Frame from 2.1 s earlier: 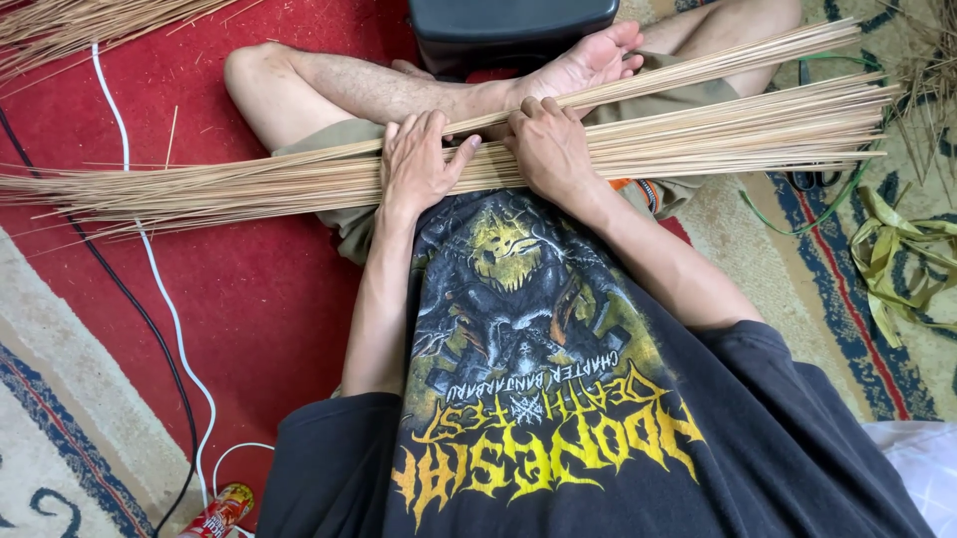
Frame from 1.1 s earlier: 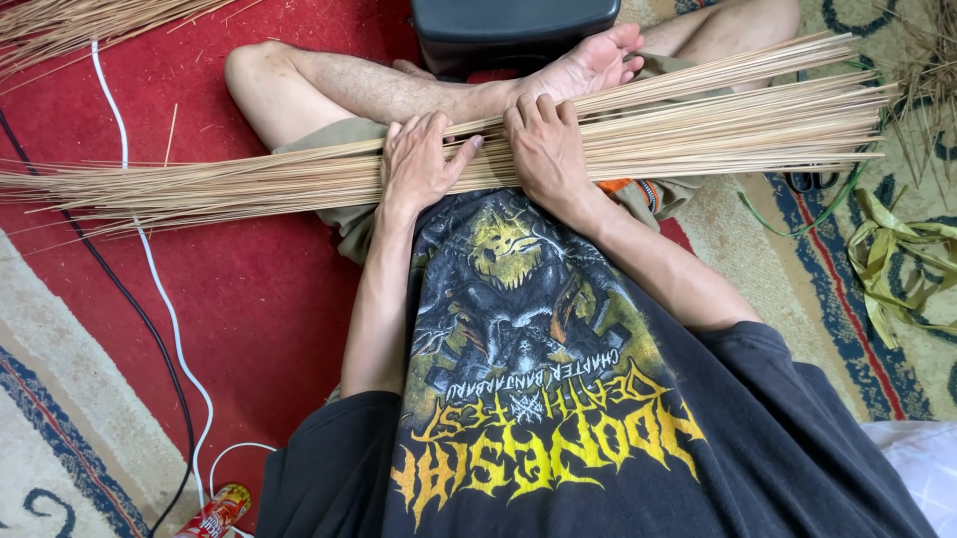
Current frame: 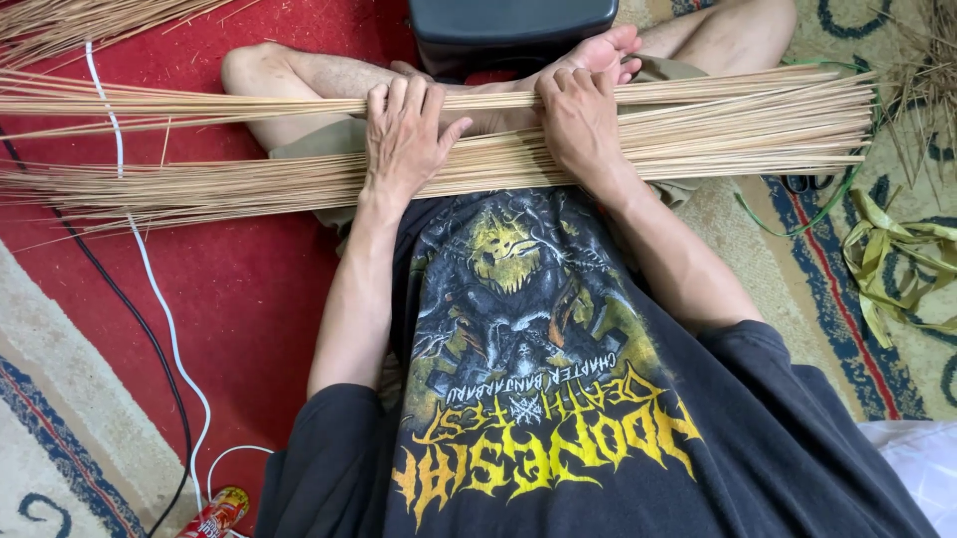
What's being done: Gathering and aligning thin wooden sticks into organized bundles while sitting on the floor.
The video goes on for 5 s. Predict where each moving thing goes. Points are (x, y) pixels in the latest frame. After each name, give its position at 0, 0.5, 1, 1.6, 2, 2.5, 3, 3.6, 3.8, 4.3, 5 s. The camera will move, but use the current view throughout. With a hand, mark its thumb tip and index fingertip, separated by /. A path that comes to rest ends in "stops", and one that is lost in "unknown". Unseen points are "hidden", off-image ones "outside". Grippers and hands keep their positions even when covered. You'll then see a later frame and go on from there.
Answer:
small bundle of thin wooden sticks: (478, 100) (471, 58) (473, 7) outside outside outside outside outside outside outside outside
left hand: (472, 116)/(435, 91) (443, 64)/(414, 53) (441, 13)/outside (450, 0)/outside (466, 13)/outside (462, 9)/outside (459, 2)/outside outside outside outside outside
right hand: (552, 95)/(549, 88) (542, 73)/(593, 44) (582, 8)/outside outside (533, 20)/outside (487, 15)/(507, 18) (475, 19)/(499, 19) (479, 8)/(490, 17) (487, 22)/(499, 19) (543, 34)/(548, 34) outside/(587, 8)

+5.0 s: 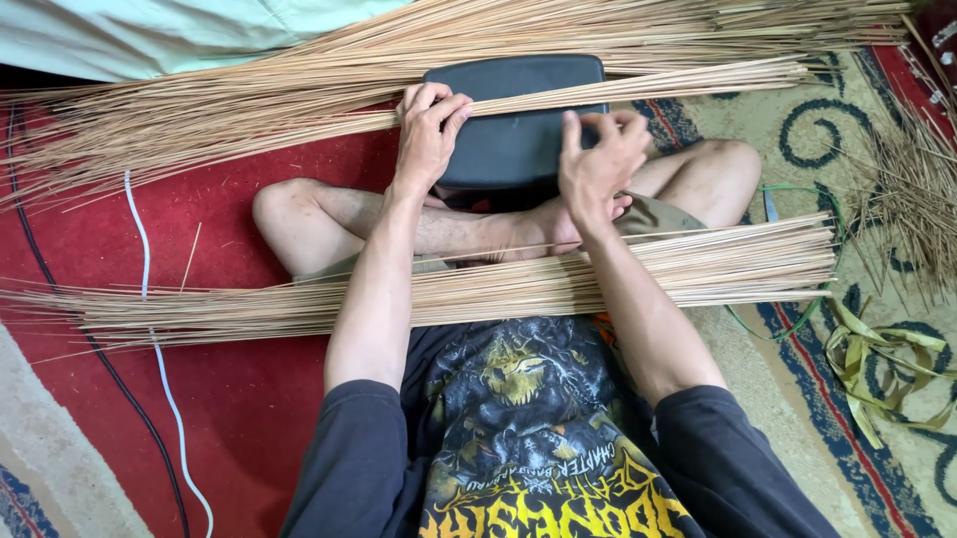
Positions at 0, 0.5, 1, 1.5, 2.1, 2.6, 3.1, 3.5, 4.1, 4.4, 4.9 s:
right hand: (568, 114)/(582, 123) (502, 118)/(516, 121) (536, 133)/(541, 141) (683, 111)/(688, 116) (711, 117)/(732, 113) (646, 119)/(647, 115) (661, 116)/(703, 95) (645, 115)/(645, 115) (686, 122)/(691, 114) (649, 108)/(649, 94) (607, 128)/(606, 126)

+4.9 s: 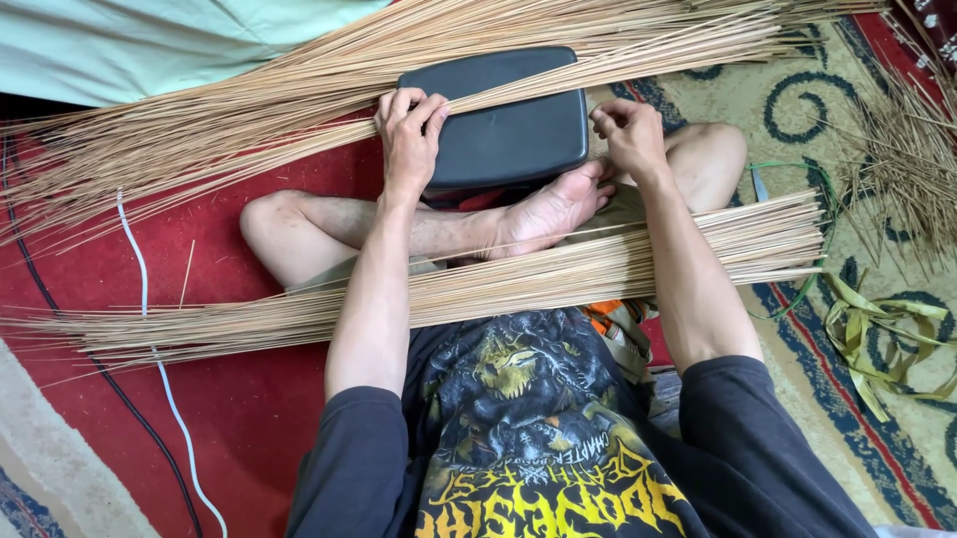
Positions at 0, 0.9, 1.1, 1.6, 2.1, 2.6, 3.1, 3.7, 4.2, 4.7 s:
small bundle of thin wooden sticks: (456, 105) (455, 112) (451, 111) (450, 107) (459, 113) (446, 112) (448, 114) (434, 128) (420, 184) (420, 184)
left hand: (449, 108)/(447, 103) (453, 109)/(450, 103) (454, 112)/(452, 105) (455, 111)/(452, 106) (456, 110)/(452, 103) (452, 107)/(447, 101) (456, 111)/(449, 98) (447, 127)/(434, 92) (466, 251)/(455, 236) (460, 253)/(453, 249)
right hand: (597, 117)/(595, 114) (579, 108)/(590, 93) (571, 99)/(589, 96) (573, 86)/(580, 96) (599, 99)/(606, 105) (631, 109)/(639, 110) (630, 116)/(653, 96) (541, 123)/(544, 102) (541, 241)/(543, 227) (544, 235)/(549, 228)

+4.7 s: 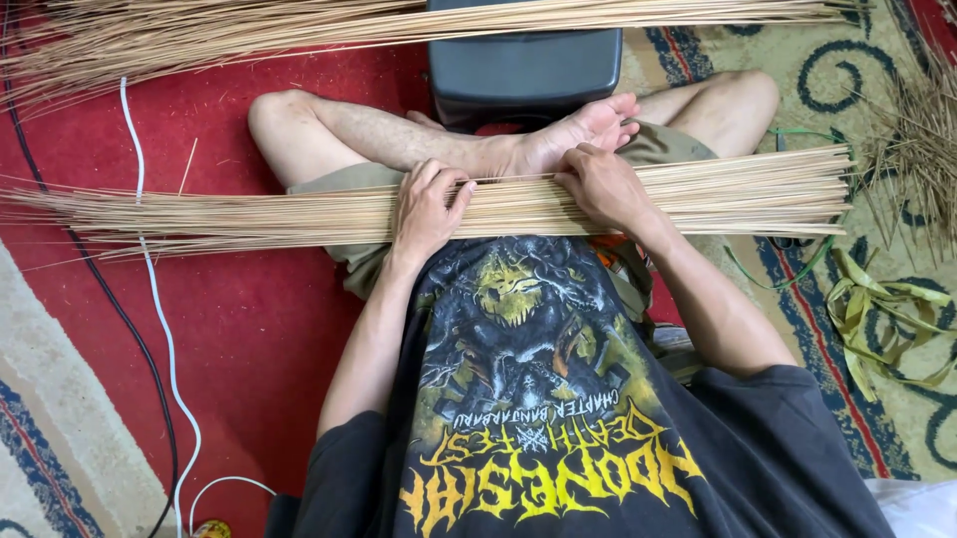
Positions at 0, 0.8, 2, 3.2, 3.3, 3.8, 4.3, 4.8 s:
small bundle of thin wooden sticks: (501, 178) (490, 166) (496, 168) (494, 161) (495, 161) (493, 162) (507, 163) (501, 157)
left hand: (472, 184)/(466, 180) (477, 184)/(465, 163) (475, 185)/(468, 167) (473, 180)/(465, 149) (474, 180)/(465, 152) (477, 180)/(466, 156) (477, 181)/(468, 157) (478, 178)/(469, 149)
right hand: (559, 180)/(565, 175) (551, 180)/(555, 160) (568, 174)/(565, 166) (566, 169)/(562, 160) (566, 170)/(560, 161) (562, 165)/(558, 156) (561, 156)/(555, 144) (565, 148)/(554, 139)

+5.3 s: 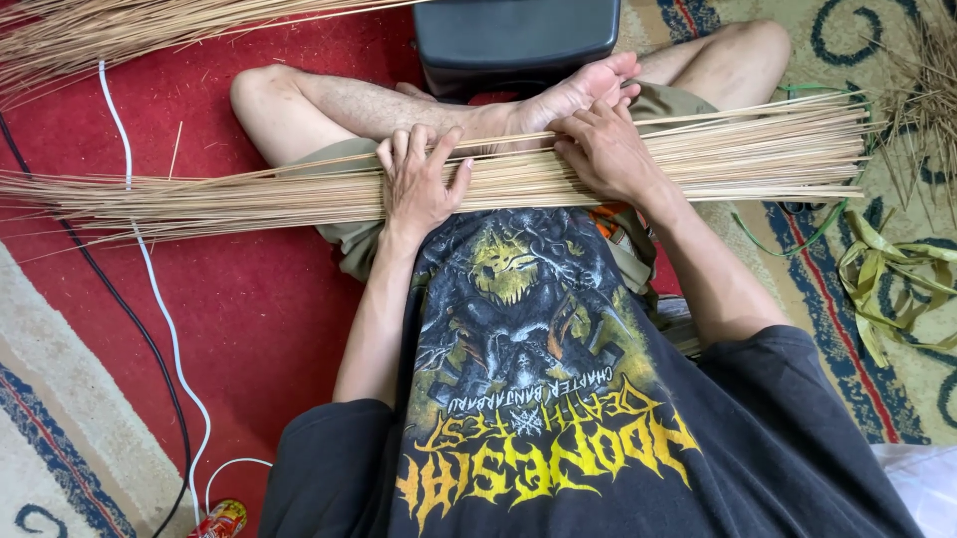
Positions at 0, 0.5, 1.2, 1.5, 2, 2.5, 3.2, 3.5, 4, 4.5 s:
small bundle of thin wooden sticks: (486, 140) (491, 144) (512, 138) (507, 137) (484, 139) (499, 141) (507, 129) (472, 133) (474, 139) (488, 140)
right hand: (558, 145)/(554, 131) (562, 146)/(558, 132) (559, 128)/(556, 114) (561, 127)/(555, 111) (564, 142)/(558, 126) (557, 132)/(554, 118) (566, 117)/(555, 104) (562, 125)/(556, 111) (559, 138)/(559, 130) (567, 136)/(561, 123)

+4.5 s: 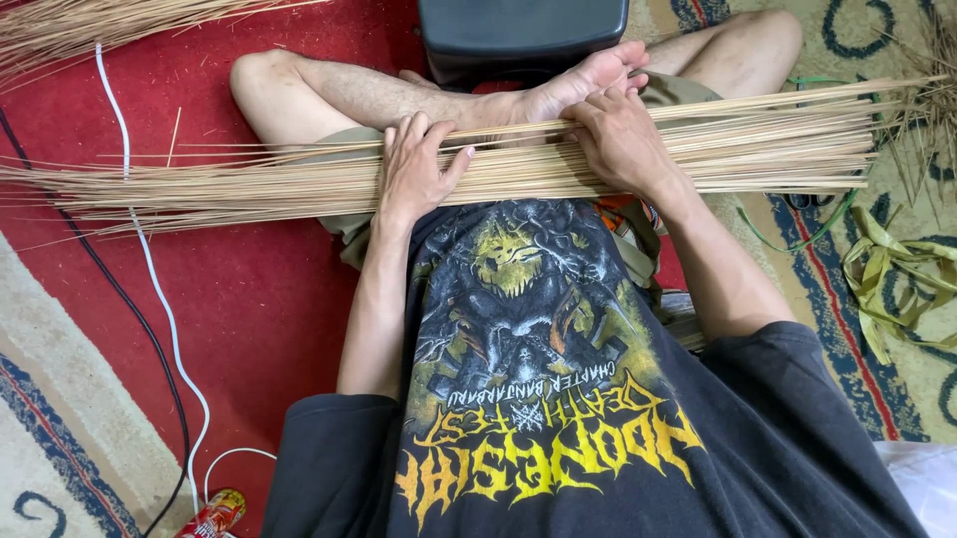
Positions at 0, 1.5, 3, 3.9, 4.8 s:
right hand: (575, 128)/(568, 115) (573, 133)/(571, 123) (573, 115)/(562, 96) (559, 126)/(572, 116) (574, 129)/(567, 112)

